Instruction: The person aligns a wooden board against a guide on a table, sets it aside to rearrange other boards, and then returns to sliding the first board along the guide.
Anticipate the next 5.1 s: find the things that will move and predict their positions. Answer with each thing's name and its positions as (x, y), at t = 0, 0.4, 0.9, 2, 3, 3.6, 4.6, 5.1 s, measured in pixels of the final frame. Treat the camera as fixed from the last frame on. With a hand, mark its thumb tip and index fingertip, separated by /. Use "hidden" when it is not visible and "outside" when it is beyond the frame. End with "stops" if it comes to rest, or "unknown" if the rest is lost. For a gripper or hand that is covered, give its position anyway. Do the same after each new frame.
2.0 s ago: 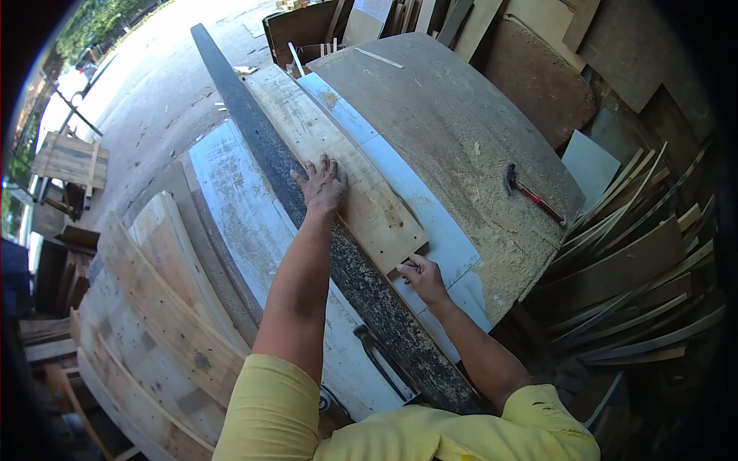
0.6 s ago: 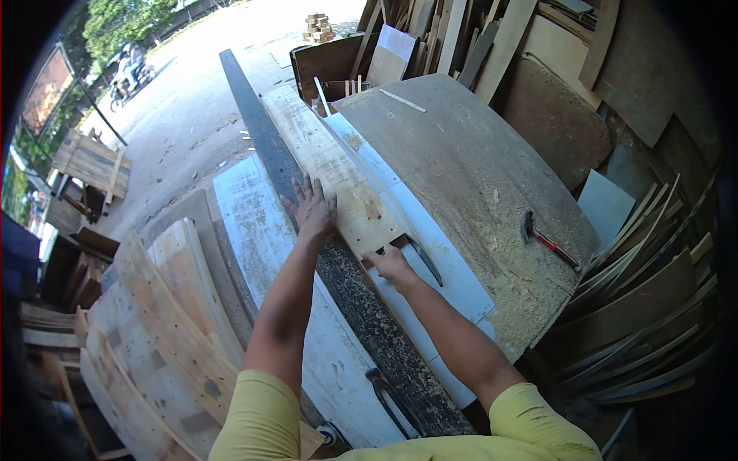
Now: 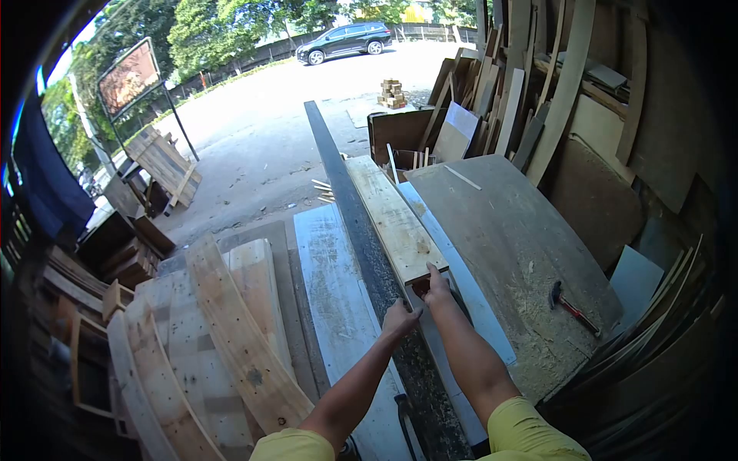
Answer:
pale wooden board: (390, 213) (405, 229) (435, 363) outside (196, 404) (193, 408) (202, 410) (199, 409)
knotty brown wooden board: (236, 340) (236, 340) (236, 340) (236, 340) (236, 340) (236, 340) (236, 340) (258, 347)
long thin wooden strip: (406, 305) (399, 305) (394, 320) hidden (397, 322) stops
reddish wooden board: (165, 386) (165, 386) (165, 386) (165, 386) (183, 413) hidden outside outside
left hand: (418, 304)/(408, 308) (414, 327)/(406, 324) (415, 340)/(413, 346) outside (175, 436)/(160, 418) unknown
right hand: (426, 262)/(426, 271) (432, 282)/(436, 285) outside/(490, 450) outside (237, 458)/(244, 440) (225, 458)/(236, 441) outside/(252, 446) (310, 411)/(328, 402)

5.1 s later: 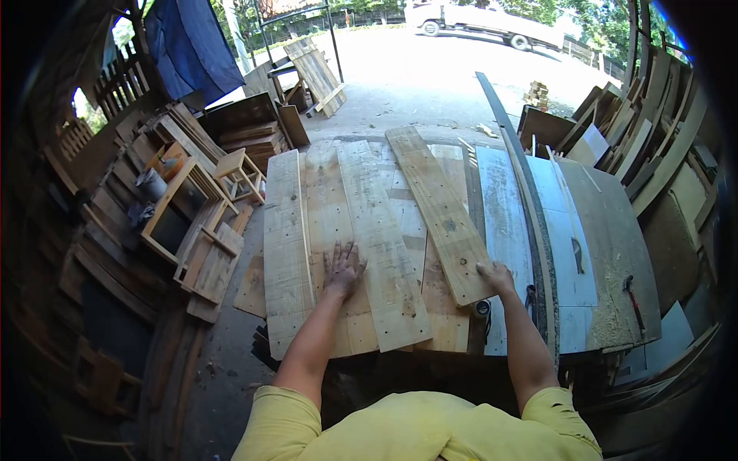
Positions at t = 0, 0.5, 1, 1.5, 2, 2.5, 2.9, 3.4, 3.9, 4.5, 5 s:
knotty brown wooden board: (444, 213) (440, 220) (437, 189) (418, 187) (432, 210) (465, 247) (509, 319) (574, 391) (567, 384) (566, 374) (565, 362)
left hand: (365, 260)/(354, 243) (401, 270)/(427, 279) (361, 202)/(424, 206) (365, 198)/(403, 199) (405, 252)/(422, 248) (448, 250)/(455, 258) (512, 328)/(509, 327) (572, 403)/(565, 408) (573, 378)/(577, 352) unknown
right hand: (484, 263)/(494, 264) (495, 266)/(477, 270) (529, 198)/(476, 214) (523, 195)/(459, 210) (497, 238)/(463, 244) (538, 365)/(545, 346) (549, 429)/(566, 420) outside (564, 460)/outside (568, 446)/(567, 455) (573, 433)/(571, 443)

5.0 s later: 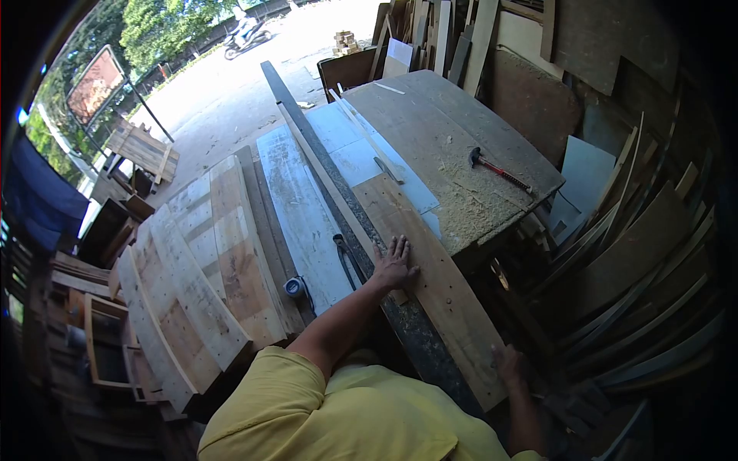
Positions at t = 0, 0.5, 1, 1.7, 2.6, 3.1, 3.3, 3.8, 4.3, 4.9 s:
knotty brown wooden board: (431, 282) (423, 269) (414, 254) (408, 240) (394, 217) (390, 215) (389, 214) (385, 204) (383, 206) (392, 214)
left hand: (417, 268)/(406, 242) (389, 246)/(383, 229) unknown
right hand: (492, 348)/(505, 355) (482, 332)/(496, 338) (474, 315)/(487, 322) (461, 295)/(475, 306) (441, 262)/(456, 272) (440, 281)/(454, 269) (446, 281)/(457, 273) (437, 272)/(444, 269) (441, 273)/(453, 259) (449, 292)/(449, 294)

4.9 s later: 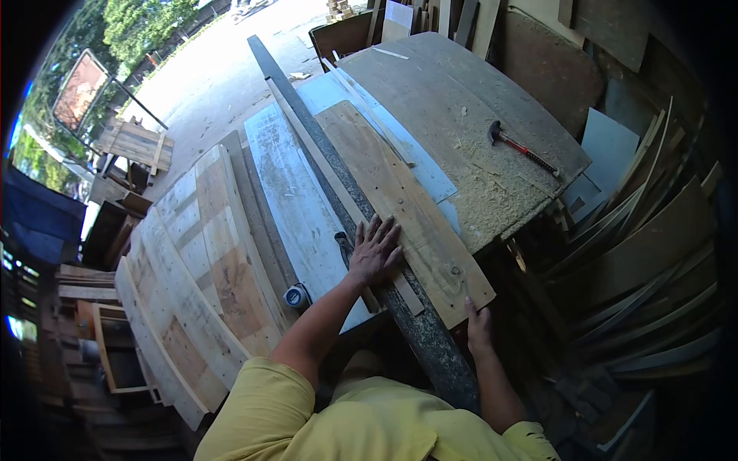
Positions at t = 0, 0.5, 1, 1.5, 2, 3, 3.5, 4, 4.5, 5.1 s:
knotty brown wooden board: (402, 207) (392, 196) (376, 178) (372, 169) (367, 159) (353, 140) (352, 133) (352, 126) (342, 117) (319, 95)
left hand: (400, 249)/(396, 226) (400, 248)/(394, 223) (398, 249)/(392, 224) (385, 201)/(379, 182) unknown
right hand: (470, 298)/(469, 297) (455, 281)/(454, 285) (445, 264)/(448, 275) (462, 256)/(464, 247) (448, 232)/(450, 227) (423, 195)/(424, 191) (412, 195)/(419, 192) (377, 200)/(384, 205) (365, 182)/(374, 189) (339, 137)/(348, 147)

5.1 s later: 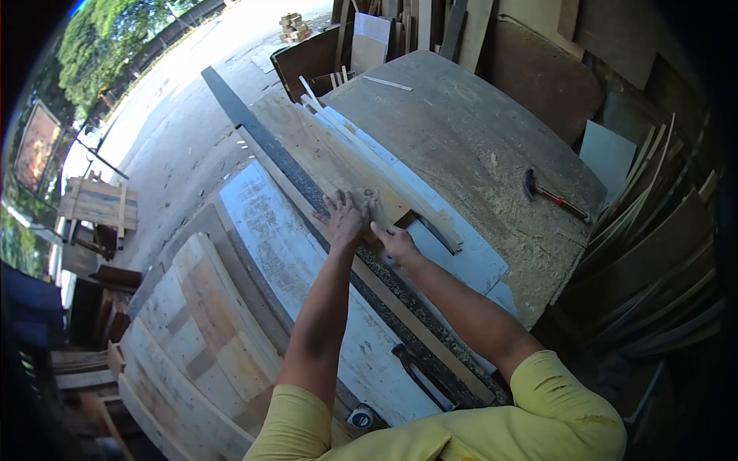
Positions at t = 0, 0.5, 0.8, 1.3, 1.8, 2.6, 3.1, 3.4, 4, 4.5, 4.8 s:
knotty brown wooden board: (326, 161) (313, 156) (314, 155) (327, 185) (405, 300) (533, 321) (568, 332) (556, 357) (530, 372) (523, 369) (518, 362)
long thin wooden strip: (352, 259) (352, 259) (352, 259) (352, 259) (352, 259) (358, 298) (467, 356) (524, 410) (534, 432) outside outside
left hand: (366, 204)/(344, 192) (361, 223)/(346, 209) (356, 209)/(340, 195) (340, 220)/(345, 222) (388, 279)/(381, 273) (377, 293)/(351, 294) (482, 350)/(466, 346) (525, 407)/(512, 403) (545, 442)/(542, 446) (537, 396)/(526, 393) (463, 342)/(438, 323)
right hand: (371, 225)/(378, 230) (379, 207)/(376, 215) (372, 188)/(366, 193) (399, 266)/(405, 243) (501, 419)/(491, 383) (573, 384)/(563, 384) (605, 381)/(597, 384) (598, 393)/(596, 397) (580, 402)/(582, 401) (571, 404)/(575, 397) (571, 400)/(575, 396)

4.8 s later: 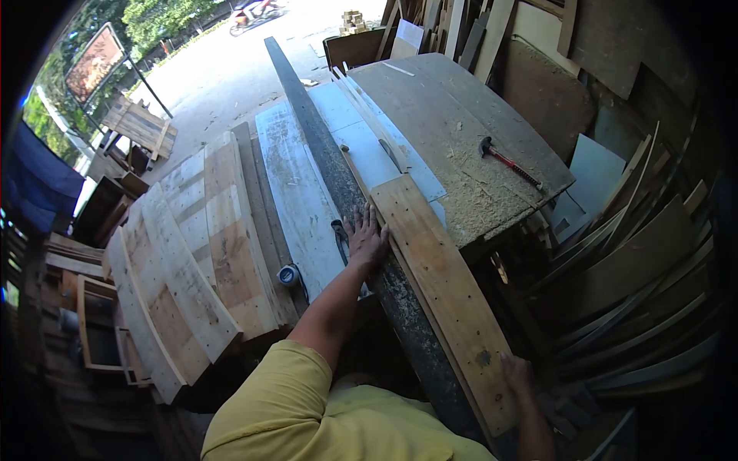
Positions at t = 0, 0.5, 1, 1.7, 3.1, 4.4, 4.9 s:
knotty brown wooden board: (447, 290) (445, 292) (438, 287) (431, 269) (404, 218) (404, 210) (387, 182)
right hand: (502, 355)/(509, 359) (498, 354)/(504, 360) (495, 345)/(500, 347) (483, 325)/(492, 331) (446, 256)/(461, 274) (456, 289)/(465, 278) (434, 246)/(440, 238)

